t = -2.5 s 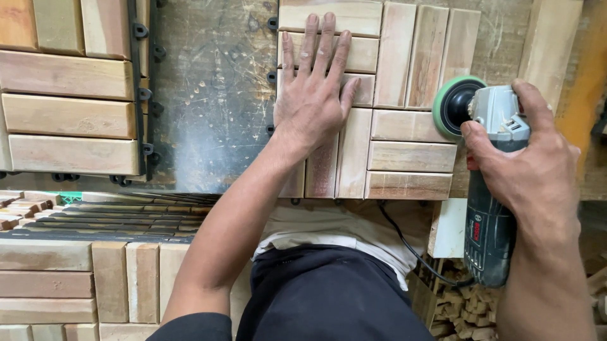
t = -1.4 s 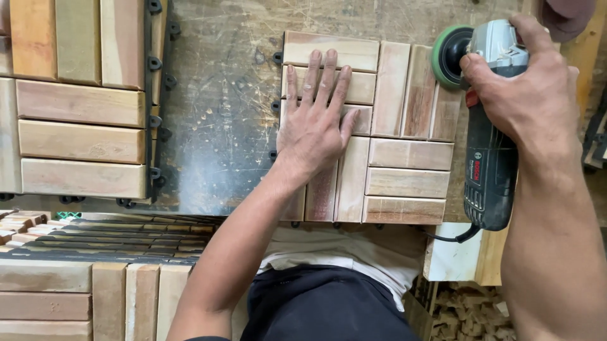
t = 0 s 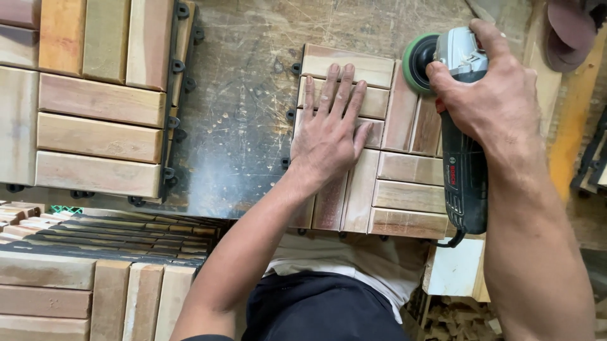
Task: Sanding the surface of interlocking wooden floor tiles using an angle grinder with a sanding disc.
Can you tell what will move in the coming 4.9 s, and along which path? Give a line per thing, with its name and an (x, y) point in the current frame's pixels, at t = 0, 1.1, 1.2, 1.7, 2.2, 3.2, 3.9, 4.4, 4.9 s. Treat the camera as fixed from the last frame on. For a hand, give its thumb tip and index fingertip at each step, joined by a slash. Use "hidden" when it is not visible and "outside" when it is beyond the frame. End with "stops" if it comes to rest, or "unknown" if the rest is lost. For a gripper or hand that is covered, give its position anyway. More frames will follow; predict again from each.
angle grinder with green sanding disc: (462, 118) (369, 102) (367, 101) (396, 105) (453, 110) (452, 139) (440, 174) (436, 197) (453, 194)
interlocking wooden floor tile: (380, 150) (344, 146) (345, 147) (381, 150) stops
left hand: (375, 125)/(364, 80) (326, 107)/(284, 61) (326, 107)/(284, 61) (345, 104)/(330, 62) (358, 98)/(349, 56) (358, 93)/(351, 54) stops
right hand: (437, 67)/(469, 27) (328, 59)/(352, 10) (324, 57)/(350, 6) (358, 56)/(384, 8) (426, 49)/(455, 13) (421, 94)/(452, 45) (404, 151)/(432, 94) (402, 183)/(427, 121) (419, 175)/(447, 118)

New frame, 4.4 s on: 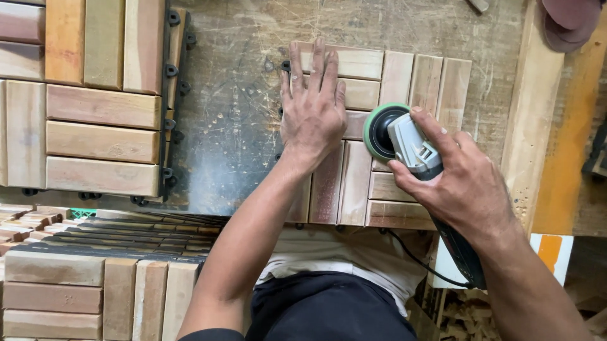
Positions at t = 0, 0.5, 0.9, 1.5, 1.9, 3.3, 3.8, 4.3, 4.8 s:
angle grinder with green sanding disc: (429, 185) (446, 181) (484, 145) (505, 117) (501, 162) (425, 191) (433, 132) (501, 86) (507, 119)
left hand: (344, 85)/(335, 49) (346, 86)/(335, 48) (346, 86)/(334, 49) (351, 88)/(334, 47) (351, 89)/(336, 48) (322, 149)/(308, 111) (309, 140)/(294, 101) (308, 139)/(299, 103) (307, 139)/(302, 106)
right hand: (394, 172)/(417, 109) (411, 163)/(437, 105) (455, 105)/(490, 57) (481, 70)/(517, 24) (474, 120)/(511, 74) (388, 158)/(418, 100) (395, 87)/(433, 36) (507, 11)/(552, 4) (532, 85)/(509, 83)

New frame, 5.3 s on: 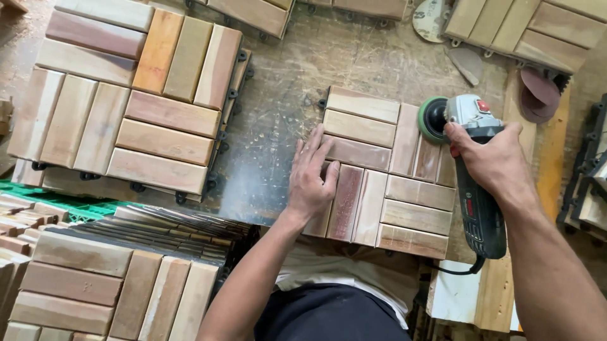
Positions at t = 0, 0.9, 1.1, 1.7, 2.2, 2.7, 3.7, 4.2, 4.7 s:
angle grinder with green sanding disc: (474, 166) (416, 144) (455, 156) (443, 171) (390, 161) (385, 160) (472, 164) (499, 171) (494, 216)
left hand: (335, 164)/(333, 137) (338, 166)/(323, 133) (341, 167)/(327, 133) (339, 165)/(323, 131) (326, 160)/(304, 128) (325, 161)/(306, 128) (336, 162)/(321, 129) (336, 162)/(324, 131) (338, 163)/(327, 133)
right hand: (447, 124)/(493, 136) (381, 111)/(430, 107) (429, 117)/(474, 123) (415, 134)/(461, 137) (357, 135)/(404, 127) (349, 136)/(393, 123) (441, 129)/(490, 133) (478, 135)/(522, 141) (469, 188)/(513, 193)

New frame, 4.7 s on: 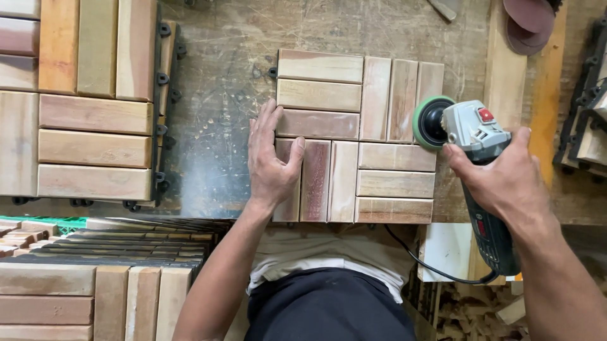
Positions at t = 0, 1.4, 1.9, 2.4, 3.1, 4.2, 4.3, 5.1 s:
angle grinder with green sanding disc: (479, 175) (462, 181) (482, 135) (440, 142) (391, 152) (405, 141) (383, 143) (450, 176)
interlocking wooden floor tile: (358, 141) (370, 117) (381, 96) (380, 85) stops
left hand: (300, 141)/(281, 108) (298, 180)/(296, 111) (301, 87)/(272, 60) (311, 66)/(283, 25) (293, 46)/(277, 16) (295, 53)/(278, 18) (288, 49)/(278, 19) (311, 69)/(277, 20)
right hand: (449, 148)/(499, 146) (429, 163)/(479, 144) (450, 98)/(509, 89) (402, 115)/(467, 91) (349, 139)/(402, 119) (367, 107)/(428, 91) (342, 116)/(395, 101) (420, 144)/(473, 140)

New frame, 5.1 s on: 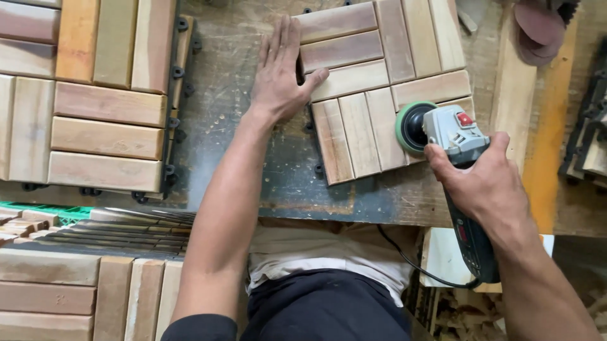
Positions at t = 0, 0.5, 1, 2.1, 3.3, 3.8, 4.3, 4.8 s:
angle grinder with green sanding disc: (460, 180) (514, 175) (456, 192) (391, 216) (453, 110) (369, 115) (432, 98) (482, 77)
left hand: (324, 69)/(294, 20) (328, 71)/(294, 19) (326, 68)/(288, 18) (320, 64)/(289, 17) (314, 58)/(299, 22) (279, 36)/(273, 7) (302, 47)/(284, 13) (311, 54)/(288, 17)
right hand: (432, 146)/(484, 146) (501, 128)/(547, 145) (428, 166)/(480, 163) (364, 221)/(410, 189) (419, 68)/(496, 57) (329, 91)/(391, 69) (384, 65)/(453, 57) (467, 19)/(553, 19)

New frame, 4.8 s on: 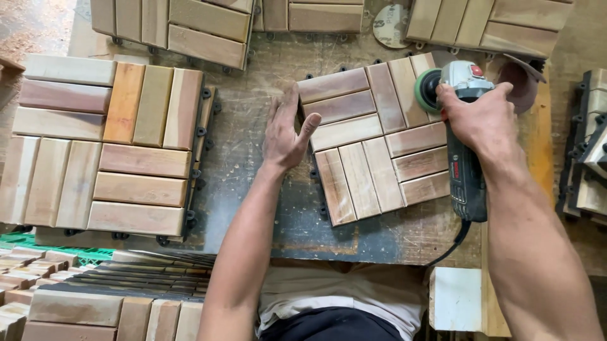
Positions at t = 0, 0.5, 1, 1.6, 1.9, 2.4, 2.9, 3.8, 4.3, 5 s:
angle grinder with green sanding disc: (463, 131) (358, 128) (381, 113) (472, 115) (496, 176) (499, 250) (491, 238) (487, 189) (447, 208) (428, 241)
interlocking wooden floor tile: (384, 135) (373, 134) (377, 132) (388, 132) (388, 135) (383, 136) (363, 165) (369, 169) (365, 132) (365, 134)
left hand: (314, 116)/(294, 85) (299, 113)/(272, 77) (326, 117)/(300, 84) (344, 100)/(315, 73) (381, 91)/(352, 65) (402, 82)/(369, 61) (410, 117)/(409, 114) (334, 172)/(286, 146) (329, 121)/(297, 86) (327, 117)/(298, 86)
right hand: (443, 86)/(516, 84) (319, 100)/(373, 88) (345, 81)/(401, 70) (450, 76)/(505, 78) (475, 134)/(540, 136) (472, 210)/(523, 215) (465, 203)/(508, 201) (461, 150)/(523, 142) (414, 181)/(460, 173) (394, 227)/(434, 207)

